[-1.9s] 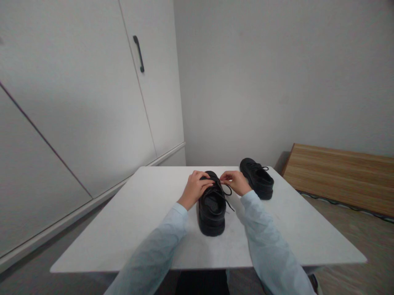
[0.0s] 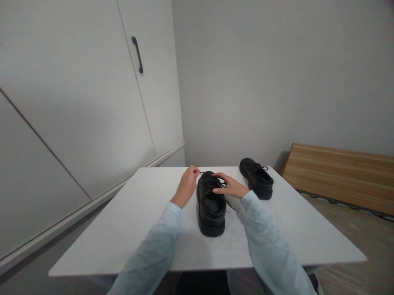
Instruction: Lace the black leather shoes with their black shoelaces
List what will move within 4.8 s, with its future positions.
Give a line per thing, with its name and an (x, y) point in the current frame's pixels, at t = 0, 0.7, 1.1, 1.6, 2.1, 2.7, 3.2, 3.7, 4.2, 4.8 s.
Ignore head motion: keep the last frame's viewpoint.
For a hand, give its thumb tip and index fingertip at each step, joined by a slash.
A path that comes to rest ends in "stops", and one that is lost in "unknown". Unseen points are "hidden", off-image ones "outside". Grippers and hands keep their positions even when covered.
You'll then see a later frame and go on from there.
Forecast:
left hand: (199, 172)/(200, 174) (200, 172)/(201, 176) (204, 184)/(204, 183) (184, 166)/(186, 168) (183, 165)/(184, 166) (202, 180)/(200, 180) (206, 185)/(204, 185) stops
right hand: (213, 191)/(211, 176) (221, 172)/(218, 173) (217, 179)/(218, 178) (219, 179)/(221, 178) (213, 188)/(211, 177) (213, 182)/(210, 178) (214, 178)/(211, 184) (214, 179)/(210, 185) (214, 181)/(209, 185) (212, 183)/(207, 186)

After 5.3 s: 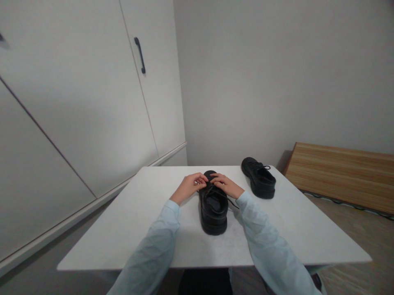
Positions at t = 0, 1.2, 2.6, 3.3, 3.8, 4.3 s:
left hand: (206, 186)/(207, 182) (208, 182)/(208, 181) (212, 193)/(212, 177) (216, 184)/(217, 186) (217, 187)/(219, 187) (217, 188)/(219, 187)
right hand: (213, 183)/(208, 185) (213, 184)/(211, 186) (254, 157)/(251, 162) (221, 177)/(224, 180) (219, 180)/(223, 183) (216, 183)/(219, 184)

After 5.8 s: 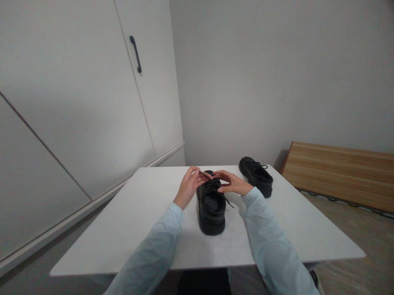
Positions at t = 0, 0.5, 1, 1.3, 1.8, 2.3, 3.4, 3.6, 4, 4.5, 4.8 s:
left hand: (200, 170)/(200, 173) (200, 170)/(200, 174) (200, 170)/(199, 174) (208, 179)/(207, 183) (205, 177)/(202, 179) (207, 178)/(204, 180) (201, 178)/(200, 181) (201, 179)/(200, 182) (200, 180)/(199, 183) (202, 180)/(208, 182) (209, 180)/(210, 180)
right hand: (219, 193)/(213, 175) (218, 192)/(213, 177) (217, 193)/(212, 177) (217, 193)/(212, 176) (215, 179)/(214, 178) (212, 177)/(215, 179) (217, 178)/(220, 180) (217, 178)/(219, 181) (217, 180)/(220, 182) (219, 180)/(214, 180) (217, 178)/(214, 180)

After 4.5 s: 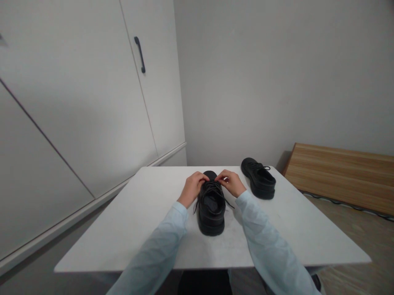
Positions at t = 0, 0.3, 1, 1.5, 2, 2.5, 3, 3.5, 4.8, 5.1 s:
left hand: (203, 181)/(209, 183) (210, 181)/(211, 181) (208, 179)/(208, 182) (206, 177)/(206, 180) (205, 181)/(201, 178) (203, 183)/(196, 181) (203, 184)/(203, 181) (203, 183)/(210, 182) (209, 182)/(207, 184) (206, 182)/(204, 185)
right hand: (220, 181)/(215, 181) (218, 179)/(215, 182) (215, 178)/(217, 181) (214, 178)/(217, 176) (220, 180)/(222, 175) (222, 182)/(224, 175) (221, 184)/(221, 178) (221, 183)/(216, 182) (216, 181)/(221, 183) (217, 183)/(223, 185)

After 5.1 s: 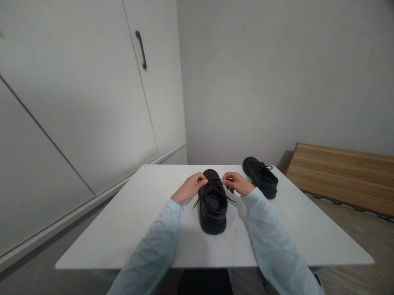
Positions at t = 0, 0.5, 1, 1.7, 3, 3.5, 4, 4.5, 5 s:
left hand: (207, 181)/(205, 184) (216, 183)/(213, 181) (209, 178)/(208, 182) (212, 180)/(210, 183) (203, 187)/(201, 189) (203, 187)/(200, 189) (211, 182)/(205, 181) (213, 191)/(206, 192) (212, 187)/(211, 187)
right hand: (219, 182)/(224, 184) (214, 181)/(220, 182) (219, 178)/(225, 181) (214, 178)/(220, 182) (218, 186)/(229, 187) (218, 186)/(228, 187) (219, 179)/(228, 178) (218, 196)/(219, 192) (215, 182)/(215, 183)

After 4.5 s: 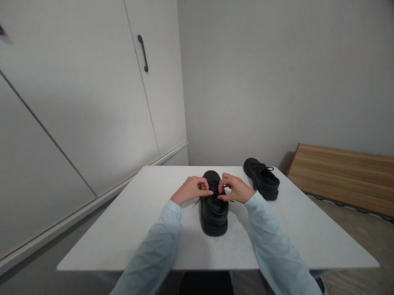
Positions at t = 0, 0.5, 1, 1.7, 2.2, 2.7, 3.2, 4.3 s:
left hand: (214, 193)/(207, 193) (213, 189)/(212, 189) (216, 189)/(214, 187) (215, 186)/(215, 185) (214, 184)/(214, 183) (204, 171)/(203, 179) (199, 167)/(199, 178) (195, 171)/(192, 178)
right hand: (219, 198)/(220, 194) (215, 184)/(216, 185) (216, 180)/(218, 181) (217, 179)/(220, 181) (219, 179)/(221, 181) (229, 172)/(228, 178) (233, 164)/(235, 179) (230, 170)/(241, 181)

